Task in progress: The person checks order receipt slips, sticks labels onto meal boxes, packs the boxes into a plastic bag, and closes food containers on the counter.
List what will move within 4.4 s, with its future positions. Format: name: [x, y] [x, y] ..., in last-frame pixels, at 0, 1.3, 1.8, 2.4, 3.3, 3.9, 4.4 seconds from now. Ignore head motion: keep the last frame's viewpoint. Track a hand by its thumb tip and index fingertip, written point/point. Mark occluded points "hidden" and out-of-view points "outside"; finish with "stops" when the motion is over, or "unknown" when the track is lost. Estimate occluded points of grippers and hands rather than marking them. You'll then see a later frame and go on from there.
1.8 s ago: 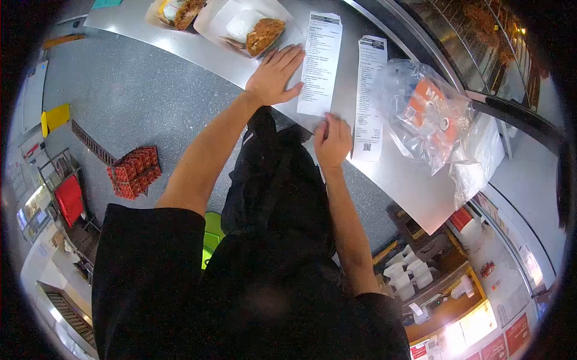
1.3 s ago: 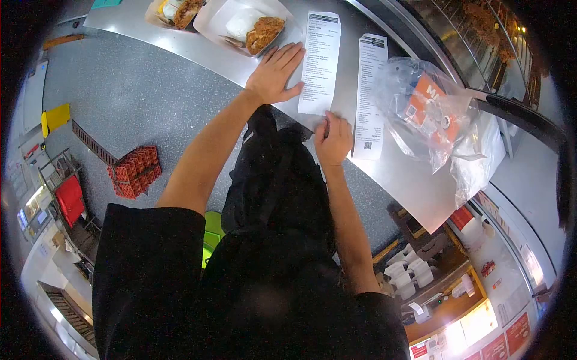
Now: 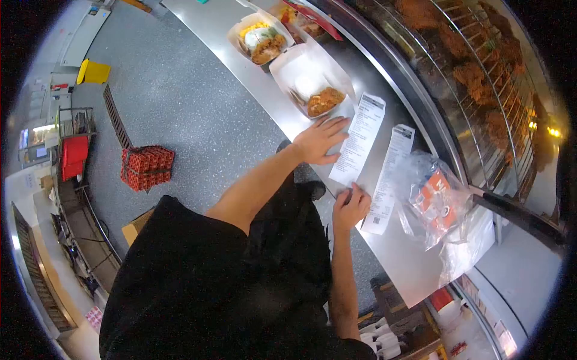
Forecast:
red meal box with corn, rice, greens and chicken: [261, 40] [261, 40] [261, 40] [261, 40] [254, 33] [239, 21] [255, 30]
left hand: [338, 155]/[347, 135] [340, 154]/[349, 136] [338, 154]/[348, 135] [257, 76]/[257, 65] [234, 37]/[234, 35] outside outside
right hand: [348, 191]/[354, 184] [349, 191]/[356, 185] [349, 192]/[357, 186] [293, 11]/[298, 17] outside [224, 19]/[228, 17] [237, 35]/[242, 34]

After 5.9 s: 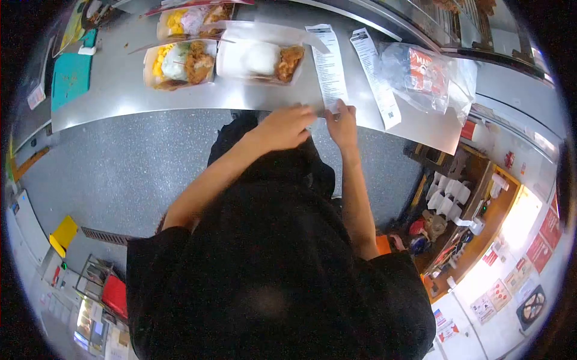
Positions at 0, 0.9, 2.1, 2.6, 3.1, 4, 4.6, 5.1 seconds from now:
left hand: [308, 134]/[312, 116] [331, 93]/[320, 65] [334, 94]/[322, 65] stops
right hand: [328, 111]/[341, 99] [337, 96]/[341, 76] [342, 115]/[338, 89] [341, 108]/[340, 81] [337, 103]/[335, 77] [342, 106]/[342, 80] [339, 98]/[340, 77] [349, 110]/[345, 84]

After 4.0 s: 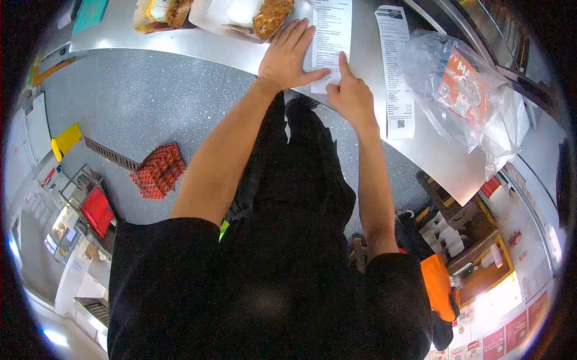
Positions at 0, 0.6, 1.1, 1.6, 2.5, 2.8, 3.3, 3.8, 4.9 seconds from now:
white order receipt without QR code: [332, 38] [332, 38] [330, 36] [330, 25] [331, 21] [331, 15] [331, 15] [331, 17] [348, 29]
left hand: [325, 69]/[314, 27] [327, 70]/[313, 27] [326, 71]/[311, 27] [326, 72]/[311, 28] [317, 69]/[313, 27] [318, 70]/[311, 27] [320, 70]/[311, 26] [319, 70]/[312, 27] [327, 70]/[327, 35]
right hand: [332, 87]/[346, 55] [331, 76]/[345, 51] [341, 95]/[347, 61] [337, 81]/[347, 50] [320, 70]/[319, 42] [320, 71]/[320, 43] [322, 73]/[325, 39] [325, 71]/[323, 40] [335, 90]/[338, 63]

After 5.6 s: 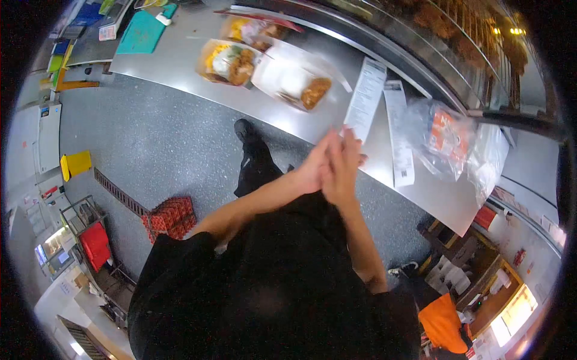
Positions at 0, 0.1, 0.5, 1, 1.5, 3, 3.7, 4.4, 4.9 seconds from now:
red meal box with corn, rice, greens and chicken: [230, 63] [230, 63] [217, 63] [193, 66] [186, 63] [201, 66] [174, 66] [157, 58] [157, 58]
red meal box with corn, rice and chicken: [254, 31] [254, 31] [254, 31] [254, 31] [254, 31] [254, 31] [244, 30] [197, 65] [208, 64]
left hand: [331, 133]/[355, 140] [310, 120]/[318, 98] [182, 49]/[185, 44] [145, 58]/[150, 35] [147, 76]/[152, 50] [180, 47]/[180, 44] [170, 56]/[170, 44] [161, 56]/[162, 45] [160, 46]/[173, 50]
right hand: [318, 161]/[335, 134] [332, 135]/[351, 115] [222, 88]/[226, 82] [183, 74]/[185, 70] [168, 102]/[172, 97] [201, 50]/[206, 48] [199, 16]/[205, 21] [191, 80]/[196, 81] [208, 67]/[220, 63]

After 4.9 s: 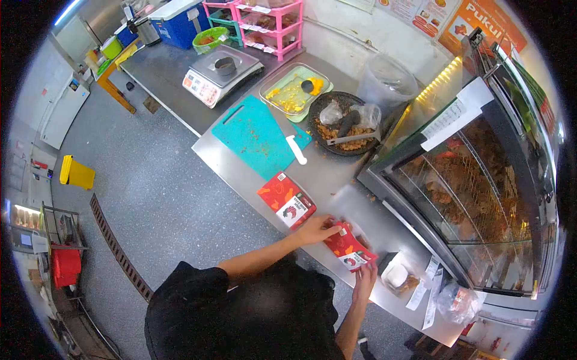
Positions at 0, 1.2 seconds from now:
left hand: [341, 228]/[333, 226] [354, 228]/[352, 224]
right hand: [366, 265]/[369, 258] [367, 242]/[370, 245]

